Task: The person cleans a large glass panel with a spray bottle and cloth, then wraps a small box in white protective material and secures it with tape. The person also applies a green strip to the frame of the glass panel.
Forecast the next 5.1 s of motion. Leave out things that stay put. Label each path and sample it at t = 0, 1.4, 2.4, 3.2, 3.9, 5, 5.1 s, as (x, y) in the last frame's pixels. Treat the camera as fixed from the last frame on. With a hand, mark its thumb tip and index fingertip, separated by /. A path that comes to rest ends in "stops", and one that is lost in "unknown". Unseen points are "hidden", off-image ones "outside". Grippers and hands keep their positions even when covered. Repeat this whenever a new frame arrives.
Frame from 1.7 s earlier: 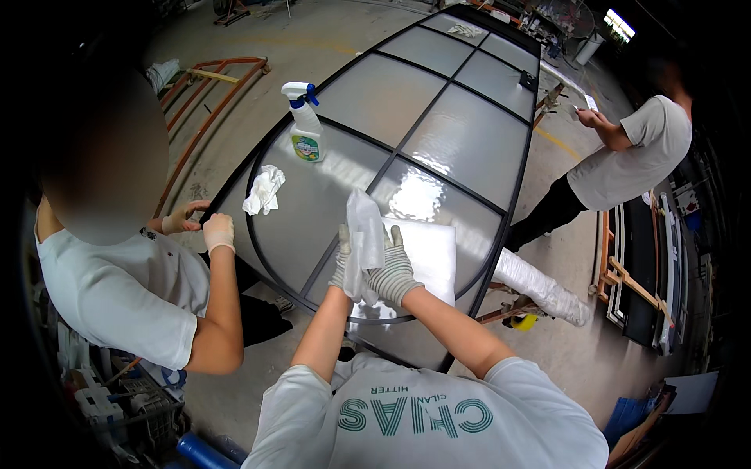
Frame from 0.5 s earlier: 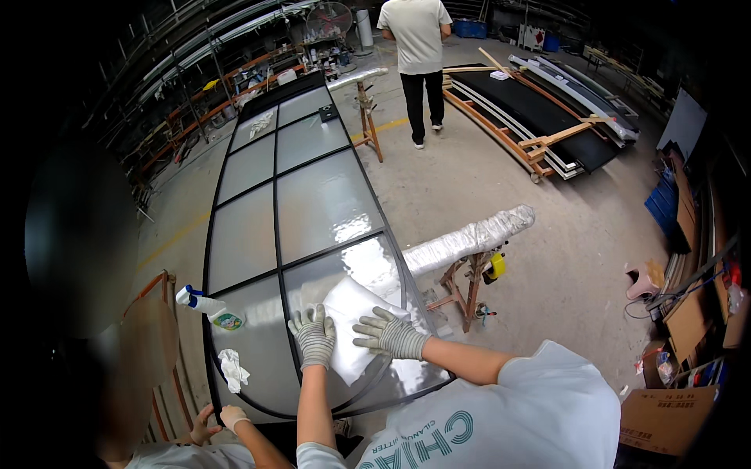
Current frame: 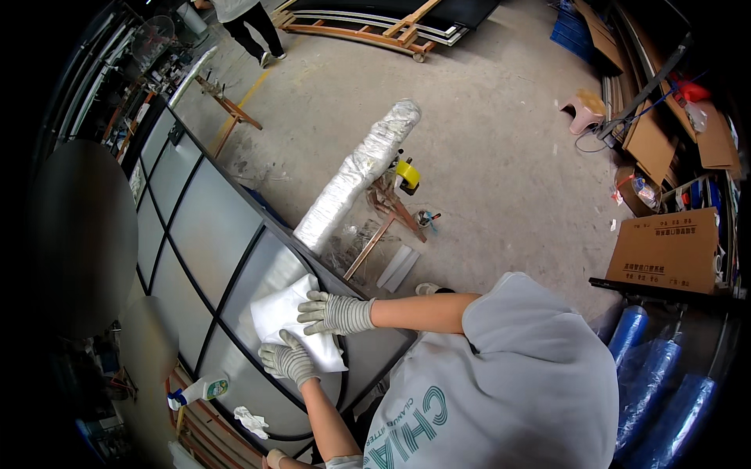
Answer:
white foam-wrapped package: (293, 322) (291, 327) (278, 363) (310, 326) (303, 333) (253, 351) (254, 355)
black tape dispenser with yellow roll: (406, 177) (448, 47) (270, 382) (248, 377) (271, 355) (293, 372) (298, 365)
left hand: (282, 332)/(259, 347) (296, 334)/(266, 348) (252, 360)/(275, 338) (266, 326)/(272, 328) (277, 324)/(282, 322) (253, 381)/(261, 357) (252, 388)/(258, 359)
right hand: (323, 333)/(310, 330) (461, 47)/(462, 43) (306, 359)/(305, 341) (274, 343)/(286, 340) (316, 331)/(315, 316) (336, 337)/(346, 334) (342, 336)/(351, 330)

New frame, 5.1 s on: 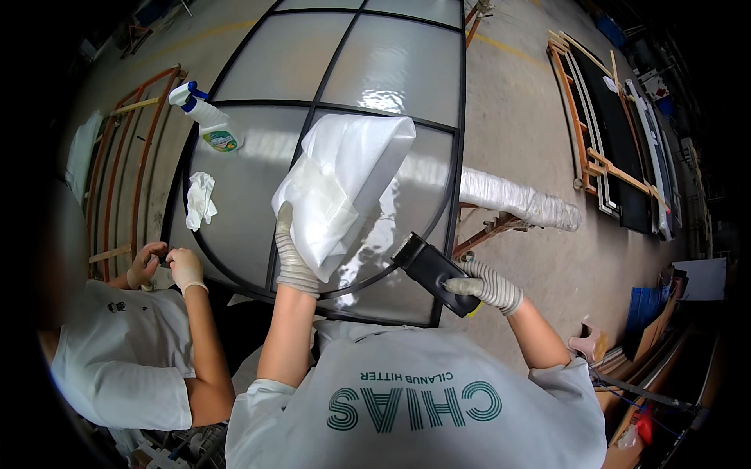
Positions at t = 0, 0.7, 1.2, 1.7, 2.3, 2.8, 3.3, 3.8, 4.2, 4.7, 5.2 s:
white foam-wrapped package: (343, 188) (357, 205) (377, 245) (375, 249) (375, 249) (375, 249) (375, 249) (375, 249) (377, 258) (371, 260) (378, 264)
black tape dispenser with yellow roll: (439, 276) (461, 241) (511, 257) (496, 251) (480, 260) (448, 289) (440, 284) (451, 275) (456, 280) (452, 274) (454, 264)
left hand: (287, 201)/(319, 188) (329, 236)/(367, 231) (344, 258)/(353, 258) (528, 457)/(494, 437) (513, 418)/(500, 404) (428, 271)/(429, 257) (376, 219)/(381, 220) (364, 207)/(350, 184) (394, 226)/(383, 212) (341, 271)/(348, 258) (377, 274)/(387, 276)
right hand: (445, 283)/(438, 282) (490, 247)/(459, 240) (550, 270)/(528, 253) (534, 270)/(508, 246) (520, 280)/(480, 261) (469, 323)/(455, 296) (465, 313)/(451, 293) (468, 300)/(460, 290) (471, 307)/(465, 297) (471, 291)/(460, 285) (471, 253)/(454, 255)

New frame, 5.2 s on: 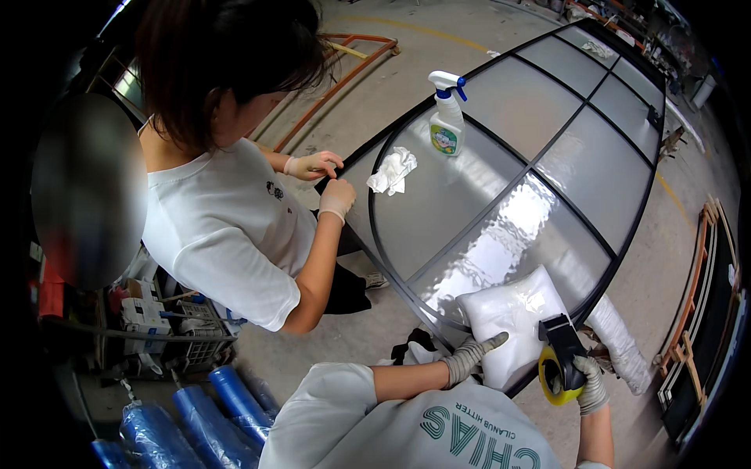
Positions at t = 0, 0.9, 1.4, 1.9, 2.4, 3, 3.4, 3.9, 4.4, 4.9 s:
white foam-wrapped package: (516, 325) (538, 301) (549, 311) (556, 302) (556, 281) (551, 271) (539, 261) (546, 264) (538, 306) (542, 315)
black tape dispenser with yellow roll: (562, 360) (559, 366) (566, 380) (563, 362) (555, 332) (582, 323) (559, 284) (585, 366) (506, 441) (541, 419)
left hand: (502, 331)/(499, 338) (491, 273)/(503, 295) (513, 300)/(522, 306) (510, 287)/(527, 302) (507, 278)/(527, 299) (501, 270)/(522, 287) (498, 275)/(520, 287) (498, 271)/(526, 292) (507, 314)/(509, 318) (511, 332)/(504, 324)
right hand: (581, 359)/(564, 353) (586, 370)/(557, 362) (590, 398)/(567, 392) (570, 365)/(560, 369) (554, 340)/(563, 340) (607, 331)/(586, 326) (583, 307)/(580, 282) (604, 395)/(602, 372) (526, 457)/(523, 443) (559, 419)/(550, 415)

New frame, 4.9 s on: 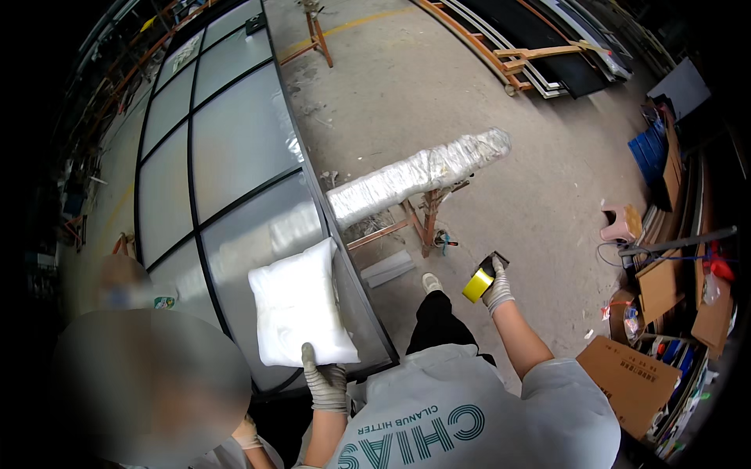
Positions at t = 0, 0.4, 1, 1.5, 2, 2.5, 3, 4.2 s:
white foam-wrapped package: (300, 307) (312, 268) (294, 300) (276, 349) (283, 347) (382, 363) (588, 180) (478, 7)
black tape dispenser with yellow roll: (483, 278) (492, 198) (459, 204) (452, 196) stops
left hand: (307, 345)/(316, 330) (314, 348)/(324, 333) (325, 358)/(334, 345) (332, 334)/(339, 320) (331, 326)/(337, 314) (357, 358)/(357, 333) (492, 279)/(474, 264) (449, 88)/(456, 98)
right hand: (494, 256)/(487, 263) (483, 183)/(483, 189) (461, 199)/(463, 193) (443, 272)/(442, 255) (366, 376)/(350, 375) (514, 254)/(508, 234) (541, 191)/(528, 186) (469, 49)/(456, 71)

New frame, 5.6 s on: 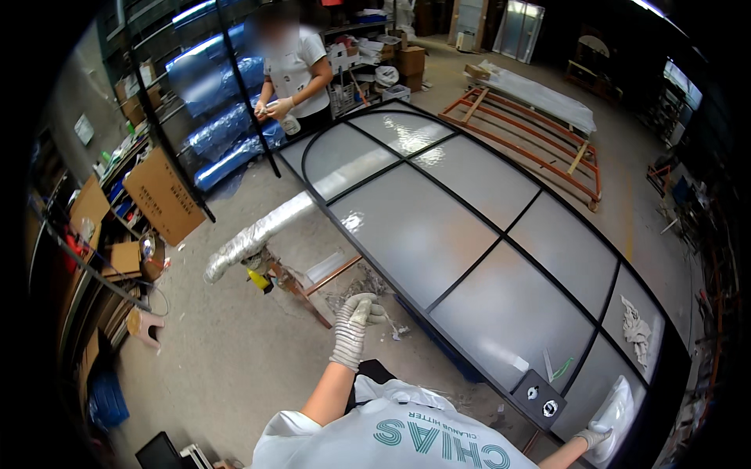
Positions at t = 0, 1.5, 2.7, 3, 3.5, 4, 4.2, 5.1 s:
left hand: (365, 299)/(373, 297) (251, 376)/(251, 368) (238, 292)/(240, 285) (226, 307)/(228, 300) (237, 302)/(239, 296) (262, 293)/(267, 284) (266, 263)/(271, 250) (197, 306)/(198, 306)
right hand: (615, 427)/(607, 422) (348, 329)/(357, 313) (389, 277)/(397, 282) (350, 254)/(365, 242) (320, 225)/(336, 205) (423, 331)/(439, 313) (414, 320)/(433, 306) (217, 266)/(221, 255)

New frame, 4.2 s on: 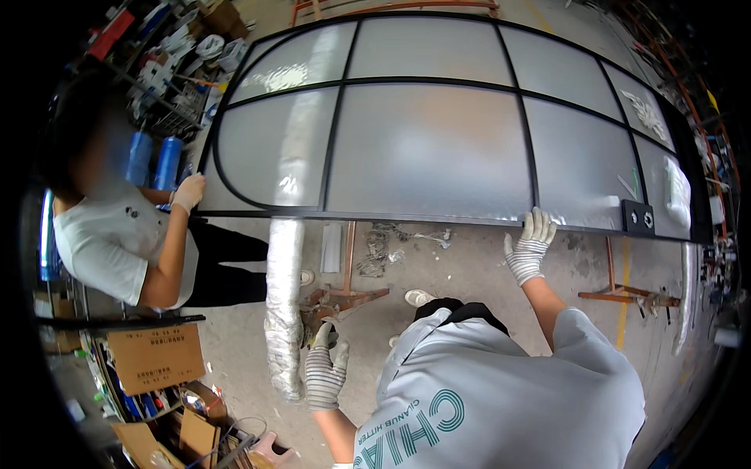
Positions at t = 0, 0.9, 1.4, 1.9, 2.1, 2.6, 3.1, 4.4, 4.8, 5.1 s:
left hand: (346, 346)/(328, 327) (314, 428)/(310, 423) (228, 412)/(221, 402) (218, 383)/(216, 376) (224, 392)/(229, 392) (197, 350)/(201, 352) (165, 292)/(169, 294) (88, 189)/(93, 192) (69, 178)/(71, 180) (83, 146)/(85, 149)
right hand: (510, 237)/(526, 212) (285, 385)/(273, 372) (282, 383)/(280, 377) (291, 383)/(287, 377) (294, 382)/(292, 373) (187, 258)/(192, 249) (217, 280)/(225, 280) (171, 272)/(177, 279) (172, 229)/(179, 235) (191, 195)/(198, 201)

